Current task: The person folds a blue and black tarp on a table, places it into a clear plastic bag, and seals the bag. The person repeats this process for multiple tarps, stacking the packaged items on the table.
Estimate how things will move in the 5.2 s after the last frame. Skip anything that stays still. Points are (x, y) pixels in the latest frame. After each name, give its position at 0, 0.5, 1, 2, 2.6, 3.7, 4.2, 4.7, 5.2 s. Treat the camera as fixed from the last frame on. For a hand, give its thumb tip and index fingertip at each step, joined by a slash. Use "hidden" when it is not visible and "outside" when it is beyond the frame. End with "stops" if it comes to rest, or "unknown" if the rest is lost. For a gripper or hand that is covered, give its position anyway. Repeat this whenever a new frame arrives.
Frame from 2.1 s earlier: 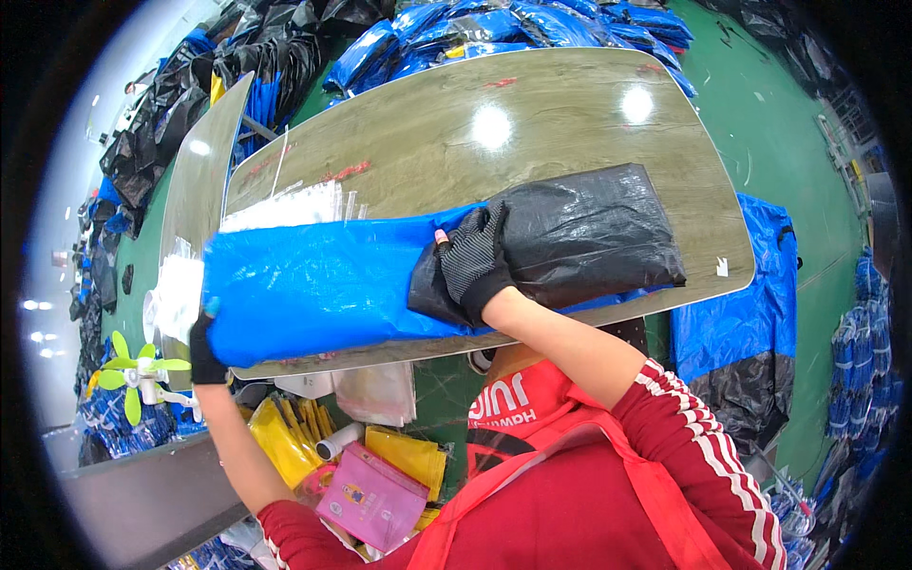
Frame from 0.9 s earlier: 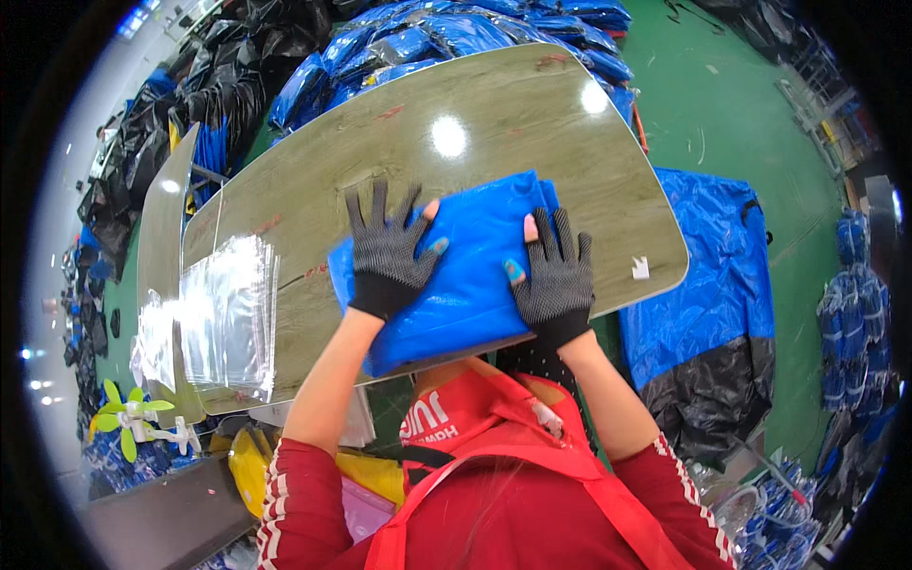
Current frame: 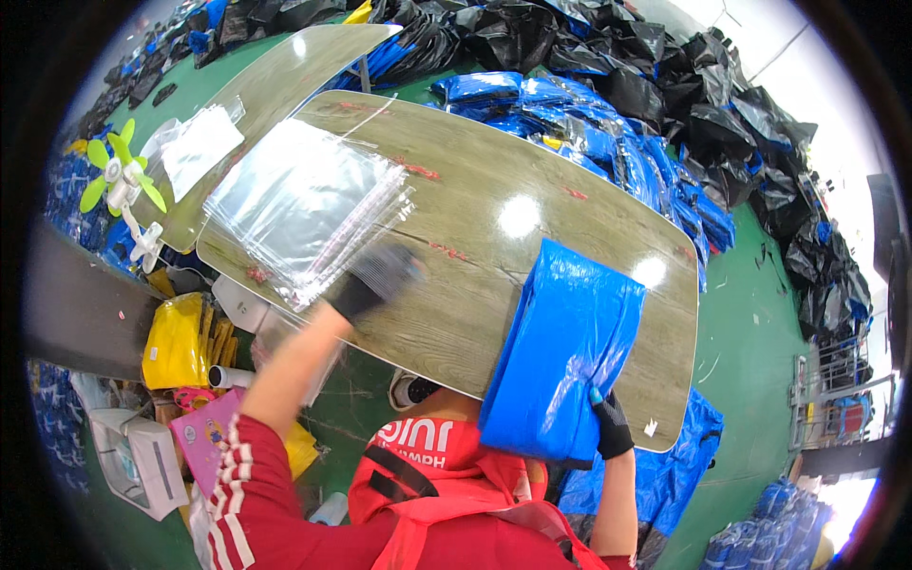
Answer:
folded blue and black tarp: (563, 353) (570, 361) (561, 394) (462, 393) (467, 396) (472, 394) (504, 409) (525, 419) (536, 433)
clear plastic bag: (306, 207) (410, 251) (445, 266) (454, 244) (477, 241) (509, 262) (568, 323) (617, 324) (595, 369)
left hand: (415, 284)/(415, 273) (452, 287)/(451, 274) (465, 311)/(465, 295) (462, 307)/(466, 295) (478, 324)/(487, 305) (443, 316)/(443, 298) (477, 355)/(464, 325) (514, 323)/(510, 316) (485, 403)/(479, 376)
right hand: (592, 390)/(587, 372) (608, 397)/(599, 377) (612, 412)/(600, 393) (551, 298)/(537, 312) (526, 306)/(527, 318) (534, 326)/(531, 320) (551, 429)/(559, 406) (613, 394)/(602, 393) (566, 483)/(556, 462)

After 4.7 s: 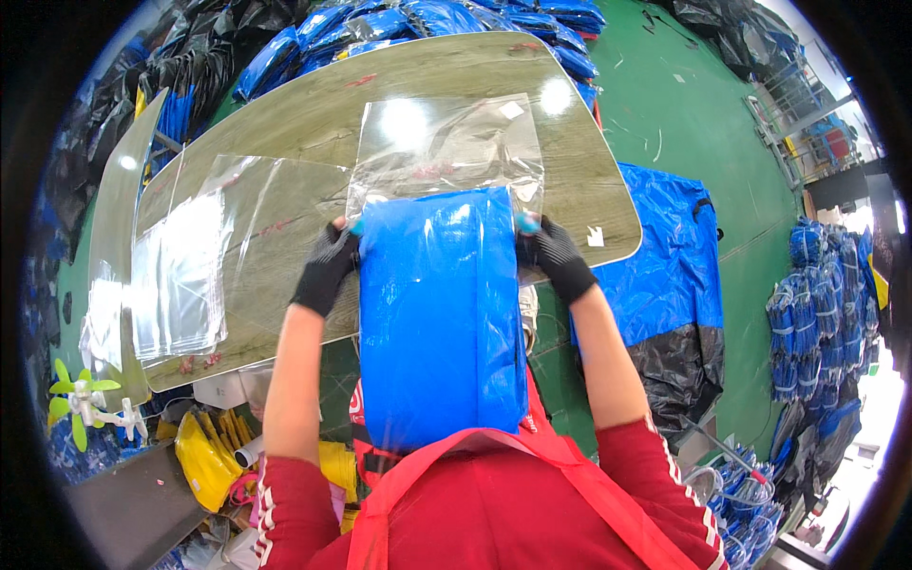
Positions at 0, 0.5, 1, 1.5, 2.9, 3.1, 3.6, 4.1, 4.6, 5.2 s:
folded blue and black tarp: (439, 316) (465, 321) (462, 323) (434, 327) (479, 180) (462, 179) (473, 402) (446, 308) stops
clear plastic bag: (446, 164) (464, 222) (455, 267) (435, 301) (475, 203) (457, 211) (476, 329) (444, 292) stops
left hand: (354, 241)/(362, 234) (388, 329)/(377, 306) (422, 377)/(410, 328) (370, 335)/(380, 306) (417, 240)/(315, 111) (320, 203)/(281, 97) unknown
right hand: (515, 232)/(510, 236) (530, 353)/(515, 334) (527, 372)/(520, 331) (523, 329)/(505, 305) (697, 148)/(669, 100) (644, 97)/(604, 76) unknown

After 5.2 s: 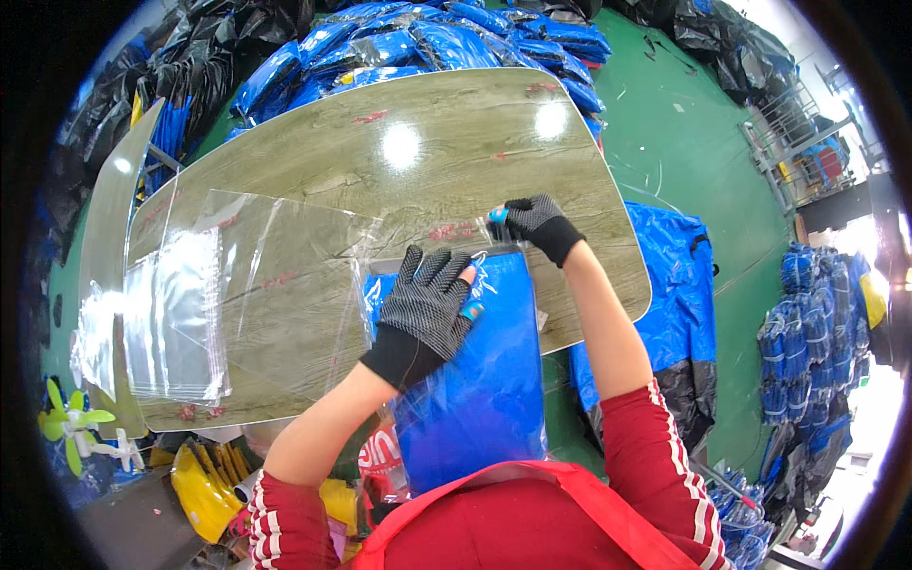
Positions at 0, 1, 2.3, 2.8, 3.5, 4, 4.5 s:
folded blue and black tarp: (463, 370) (460, 379) (408, 368) (485, 26) hidden hidden hidden
clear plastic bag: (460, 359) (460, 372) (412, 360) (485, 26) hidden hidden hidden
blue and black tarp with strap: (670, 321) (670, 321) (670, 321) (646, 313) (668, 394) (470, 312) (402, 311)
left hand: (476, 310)/(471, 267) (391, 279)/(385, 239) (340, 322)/(329, 306) (340, 97)/(350, 99) (490, 124)/(492, 147) (100, 316)/(93, 289) (222, 287)/(195, 258)
right hand: (507, 217)/(502, 222) (456, 315)/(455, 298) (591, 318)/(600, 299) (614, 290)/(609, 287) outside (366, 487)/(344, 448) (619, 158)/(624, 138)

